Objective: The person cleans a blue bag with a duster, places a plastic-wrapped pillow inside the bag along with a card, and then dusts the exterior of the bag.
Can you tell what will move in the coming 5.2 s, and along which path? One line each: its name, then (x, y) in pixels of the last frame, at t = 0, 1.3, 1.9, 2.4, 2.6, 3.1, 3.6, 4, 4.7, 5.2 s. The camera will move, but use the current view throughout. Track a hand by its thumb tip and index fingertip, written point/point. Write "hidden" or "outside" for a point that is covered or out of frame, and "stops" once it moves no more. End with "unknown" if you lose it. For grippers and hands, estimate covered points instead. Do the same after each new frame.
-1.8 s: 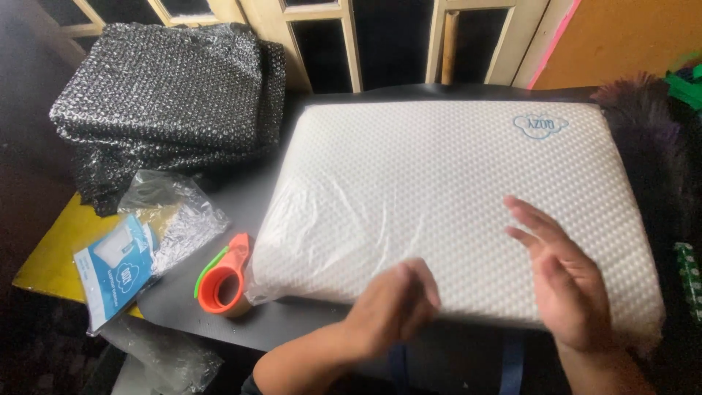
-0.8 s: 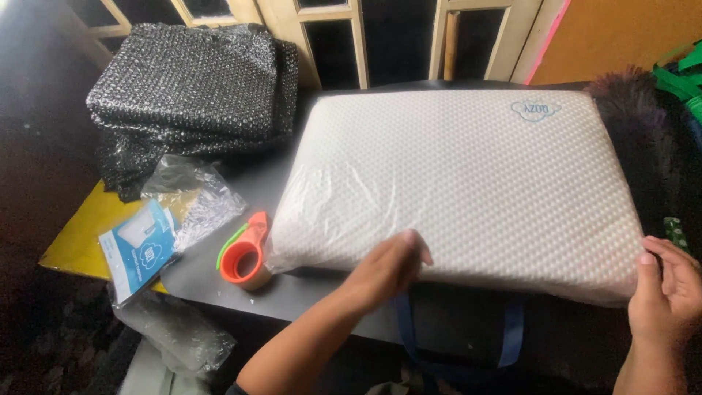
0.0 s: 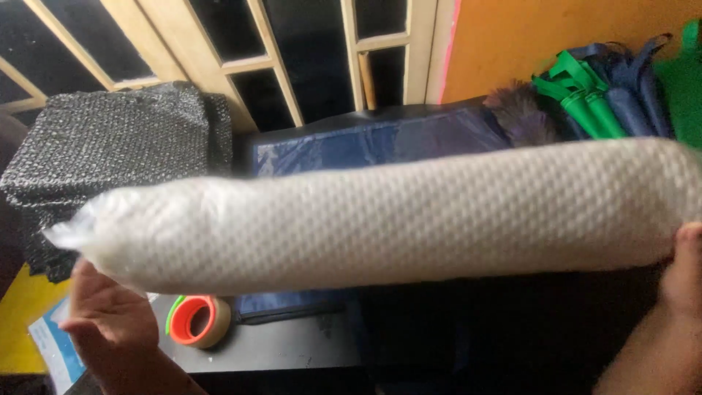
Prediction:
white plastic-wrapped pillow: (384, 219) (385, 188) (387, 188) (398, 193) (388, 186) (389, 187) (390, 185) (388, 182) (391, 184) (392, 187)
feather duster with green handle: (524, 118) (553, 153) (354, 171) (339, 180) (365, 119) (379, 111) (400, 156) (414, 184) (423, 129) (422, 151)
left hand: (74, 315)/(101, 244) (239, 220)/(236, 216) (247, 220)/(244, 217) (251, 242)/(253, 244) (244, 220)/(250, 216) (242, 220)/(246, 217) (240, 219)/(244, 218) (239, 221)/(244, 218) stops
right hand: (678, 226)/(674, 202) (607, 221)/(618, 215) (449, 171)/(450, 160) (431, 167)/(429, 158) (437, 150)/(438, 143) (452, 145)/(455, 134) unknown

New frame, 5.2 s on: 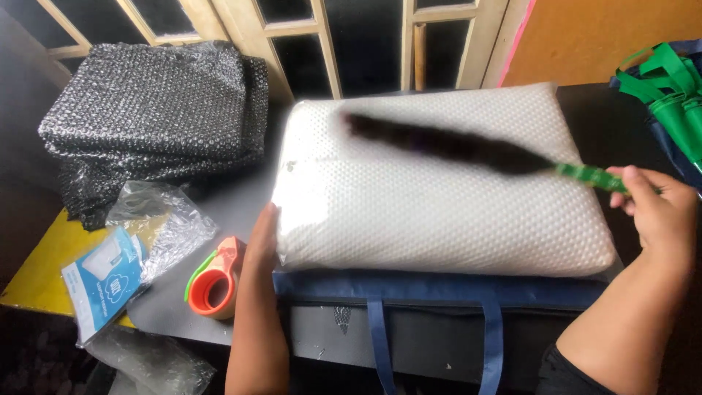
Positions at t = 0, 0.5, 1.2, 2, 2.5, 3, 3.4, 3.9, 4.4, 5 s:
white plastic-wrapped pillow: (437, 184) (428, 179) (414, 192) (414, 188) (418, 187) (436, 207) (433, 183) (424, 181) (423, 165) (438, 157)
feather duster with green handle: (483, 151) (499, 188) (597, 117) (514, 159) (683, 178) outside stops
blue carry bag with clear panel: (437, 290) (437, 290) (437, 290) (437, 290) (437, 290) (437, 290) (437, 290) (437, 290) (437, 290) (510, 238)
left hand: (272, 207)/(273, 202) (271, 206)/(274, 202) (266, 210)/(276, 212) (265, 209)/(276, 212) (274, 242)/(267, 222) (212, 240)/(223, 213) (244, 190)/(245, 169) (282, 240)/(279, 227) (302, 238)/(300, 234) (303, 255)/(308, 256)
right hand: (626, 170)/(613, 169) (667, 188)/(662, 192) outside/(692, 191) (692, 197)/(674, 199) outside outside (630, 200)/(651, 145) (576, 216)/(585, 207) (528, 218)/(582, 188) (389, 227)/(383, 186)

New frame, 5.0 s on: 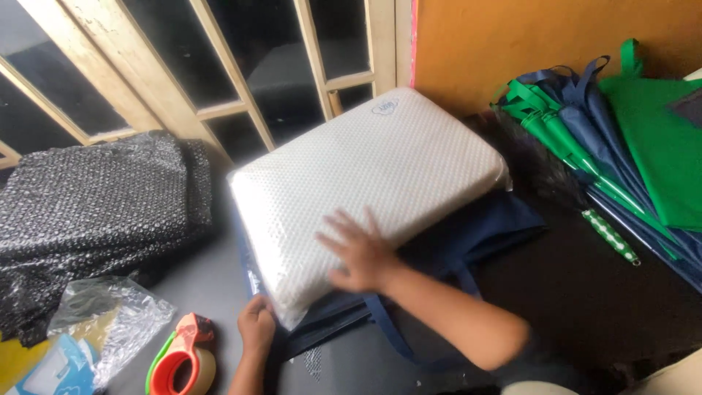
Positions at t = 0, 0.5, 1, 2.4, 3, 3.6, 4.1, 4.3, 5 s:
white plastic-wrapped pillow: (362, 197) (369, 192) (519, 358) (532, 351) (557, 363) outside outside outside outside
blue carry bag with clear panel: (439, 252) (309, 282) (326, 238) (331, 241) (335, 235) (354, 227) (334, 249) (322, 254) (308, 265)
left hand: (265, 315)/(270, 314) (258, 308)/(263, 311) (262, 315)/(271, 310) (392, 316)/(391, 298) (356, 318)/(368, 299) (354, 203)/(355, 189) (342, 323)/(334, 271) (309, 354)/(306, 325) outside/(283, 379)
right hand: (335, 268)/(321, 232) (380, 233)/(366, 232) outside (496, 341)/(543, 366) (522, 352)/(559, 390) (477, 384)/outside outside/(456, 390) outside outside

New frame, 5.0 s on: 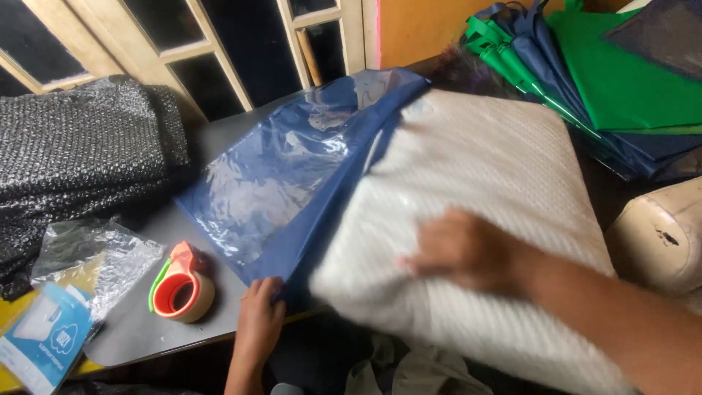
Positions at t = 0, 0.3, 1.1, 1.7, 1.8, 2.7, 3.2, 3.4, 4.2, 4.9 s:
white plastic-wrapped pillow: (477, 236) (417, 205) (397, 183) (395, 153) (385, 148) (349, 145) (342, 173) (326, 191) (321, 161) (348, 140)
blue carry bag with clear panel: (296, 181) (296, 147) (299, 141) (292, 134) (290, 129) (295, 153) (312, 150) (312, 150) (330, 150) (356, 163)
left hand: (277, 305)/(282, 284) (266, 255)/(269, 241) (261, 241)/(259, 236) (272, 232)/(274, 238) (274, 232)/(278, 237) (250, 269)/(254, 265) (312, 254)/(293, 247) (423, 310)/(428, 298) (435, 228)/(442, 215) (405, 215)/(401, 194)
right hand: (415, 261)/(408, 266) (315, 230)/(322, 227) (402, 338)/(382, 314) (353, 245)/(364, 248) (339, 235)/(348, 236) (327, 283)/(301, 258) (451, 180)/(455, 177) (469, 177)/(466, 171) (454, 201)/(469, 207) (479, 207)/(494, 181)

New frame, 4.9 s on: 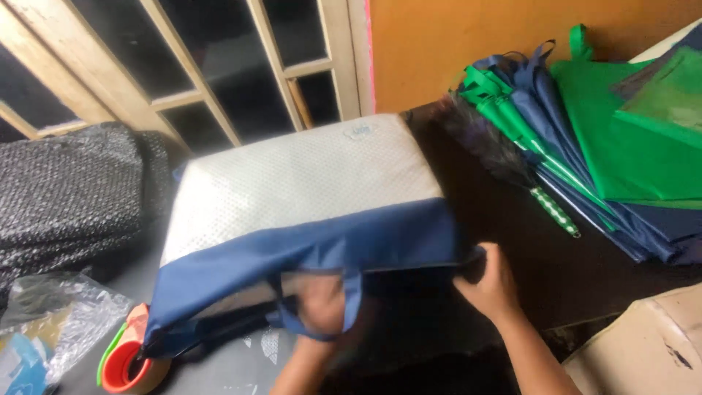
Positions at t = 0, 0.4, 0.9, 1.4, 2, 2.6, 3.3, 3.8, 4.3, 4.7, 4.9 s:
white plastic-wrapped pillow: (307, 208) (304, 211) (291, 208) stops
clear plastic packet of cards: (49, 335) (49, 335) (49, 335) (49, 335) (49, 335) (16, 360) outside outside outside stops
left hand: (364, 297)/(359, 274) (246, 328)/(226, 319) (336, 357)/(337, 333) (268, 334)/(274, 326) outside/(242, 378) (15, 388)/(21, 390) outside/(36, 394) outside outside outside (41, 394)/outside
right hand: (459, 277)/(475, 249) (462, 253)/(462, 245) (381, 298)/(371, 318) (372, 320)/(350, 319) (392, 311)/(385, 321) (379, 312)/(376, 307) (380, 310)/(387, 309) (377, 312)/(379, 307) (370, 314)/(373, 310) (371, 316)/(367, 309) (366, 317)/(360, 311)

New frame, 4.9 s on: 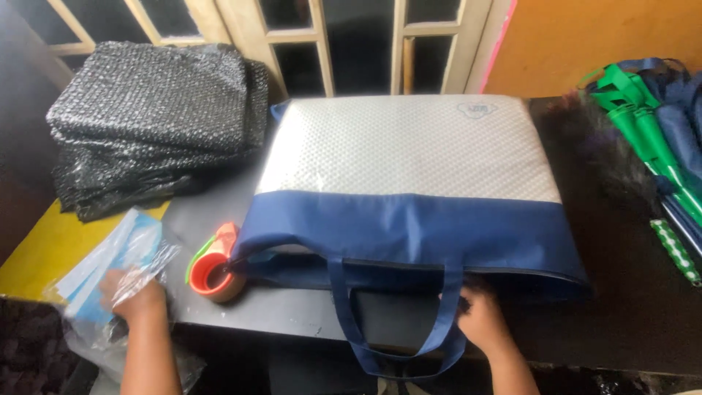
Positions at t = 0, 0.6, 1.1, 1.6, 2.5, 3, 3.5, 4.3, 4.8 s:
clear plastic packet of cards: (112, 274) (126, 271) stops
blue and white product card: hidden (171, 279) (378, 284) (502, 355) (411, 190) (403, 177) (400, 153) stops
left hand: (138, 278)/(136, 280) (180, 307)/(172, 315) (368, 333)/(369, 324) (361, 343)/(355, 326) (351, 369)/(370, 365) (332, 371)/(324, 382) (224, 275)/(223, 272) (234, 274)/(233, 273) (233, 279)/(245, 268)
right hand: (444, 303)/(440, 296) (445, 306)/(441, 296) (429, 374)/(434, 314) (558, 350)/(552, 339) (455, 271)/(474, 260) (395, 270)/(414, 245) (315, 306)/(316, 302) (243, 279)/(243, 275) (237, 279)/(241, 274)

